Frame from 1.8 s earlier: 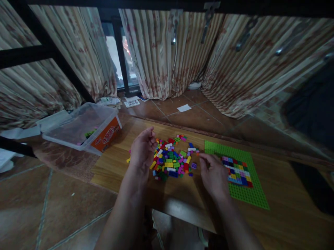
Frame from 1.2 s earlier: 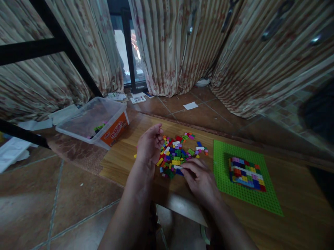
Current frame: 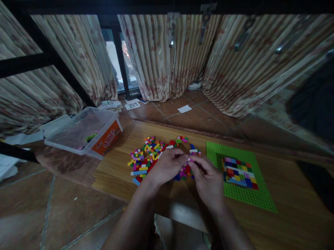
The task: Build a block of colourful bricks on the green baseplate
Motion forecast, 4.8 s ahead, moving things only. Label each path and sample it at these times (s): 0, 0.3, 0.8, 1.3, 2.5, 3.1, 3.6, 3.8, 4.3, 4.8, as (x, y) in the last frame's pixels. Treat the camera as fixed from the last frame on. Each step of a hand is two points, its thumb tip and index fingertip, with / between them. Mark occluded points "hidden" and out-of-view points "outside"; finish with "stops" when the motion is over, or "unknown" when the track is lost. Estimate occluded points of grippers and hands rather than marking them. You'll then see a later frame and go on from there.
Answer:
small pale brick: (189, 160) (189, 160) (191, 154) (211, 164) (230, 176) (230, 176) (229, 177) (229, 177) (229, 177) hidden
left hand: (190, 157)/(188, 165) (194, 157)/(189, 167) (197, 155)/(193, 153) (219, 165)/(210, 161) (231, 184)/(233, 178) (231, 185)/(231, 179) (230, 188)/(231, 180) (230, 189)/(231, 179) (226, 180)/(226, 171) (209, 165)/(213, 155)
right hand: (191, 163)/(188, 159) (193, 163)/(189, 162) (192, 164)/(186, 162) (215, 166)/(210, 165) (232, 174)/(230, 176) (236, 174)/(233, 175) (232, 170)/(238, 162) (231, 171)/(237, 161) (270, 165)/(261, 159) (227, 168)/(228, 156)

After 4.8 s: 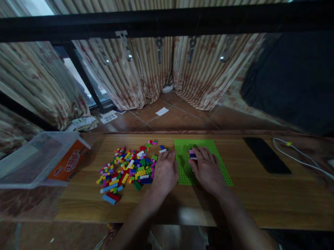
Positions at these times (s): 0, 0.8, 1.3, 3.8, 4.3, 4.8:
left hand: (175, 162)/(178, 152) (109, 183)/(99, 172) (115, 172)/(109, 165) unknown
right hand: (191, 160)/(192, 149) (146, 153)/(144, 145) (131, 157)/(130, 152) unknown

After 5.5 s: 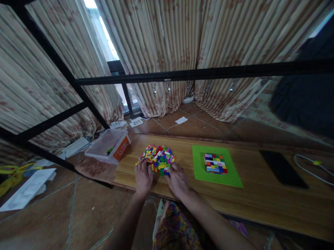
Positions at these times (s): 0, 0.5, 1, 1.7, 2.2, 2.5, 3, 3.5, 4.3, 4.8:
green baseplate with brick block: (216, 165) (216, 165) (214, 163) (211, 176) stops
dark blue brick: (167, 174) (219, 173) (245, 175) (226, 169) (204, 167) (203, 168) stops
left hand: (150, 166)/(149, 160) (164, 166)/(161, 156) (221, 175)/(218, 154) (210, 177)/(201, 157) (196, 166)/(193, 160) (198, 170)/(194, 161) (205, 176)/(197, 165) (210, 180)/(199, 167) (211, 182)/(199, 170) (208, 180)/(198, 168)
right hand: (166, 176)/(165, 172) (220, 174)/(218, 169) (247, 174)/(246, 172) (224, 170)/(223, 163) (206, 168)/(201, 165) (206, 169)/(200, 166) (204, 170)/(200, 166) (203, 166)/(201, 168) stops

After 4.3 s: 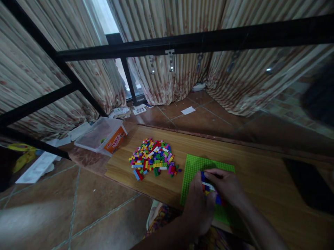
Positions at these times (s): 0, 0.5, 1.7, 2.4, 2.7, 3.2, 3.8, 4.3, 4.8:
dark green brick: hidden hidden (158, 173) (158, 173) (158, 173) (158, 173) (157, 173) (157, 177) (206, 183)
left hand: (213, 195)/(200, 175) (209, 191)/(198, 172) (206, 197)/(202, 173) (124, 163)/(122, 155) (127, 156)/(127, 150) stops
right hand: (205, 173)/(203, 173) (204, 172)/(202, 172) (223, 191)/(224, 182) (211, 201)/(212, 189) (181, 190)/(179, 182) (167, 170)/(164, 164) (155, 175)/(158, 173) (158, 179)/(157, 178) (210, 189)/(206, 180)

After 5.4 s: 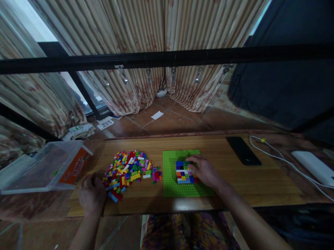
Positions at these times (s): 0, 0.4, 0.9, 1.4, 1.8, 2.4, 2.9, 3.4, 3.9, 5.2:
small lime green brick: hidden hidden hidden hidden hidden hidden hidden (143, 170) (176, 168) (193, 163)
right hand: (190, 165)/(185, 162) (189, 164)/(185, 163) (189, 165)/(186, 167) (206, 153)/(204, 152) (160, 194)/(156, 195) (153, 176)/(150, 173) (149, 177)/(148, 177) (145, 174)/(142, 176) (178, 172)/(174, 165) (194, 166)/(190, 163)

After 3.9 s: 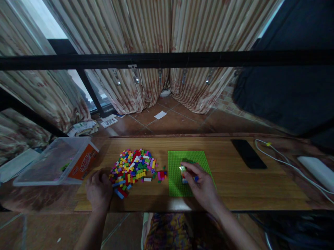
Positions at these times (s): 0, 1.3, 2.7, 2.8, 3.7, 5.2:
small lime green brick: (183, 168) (198, 164) stops
small yellow brick: hidden hidden hidden hidden (145, 175) (202, 171)
right hand: (185, 172)/(180, 165) (199, 167)/(195, 163) (153, 186)/(149, 185) (147, 181)/(145, 180) (143, 178)/(144, 179) (202, 172)/(202, 171)

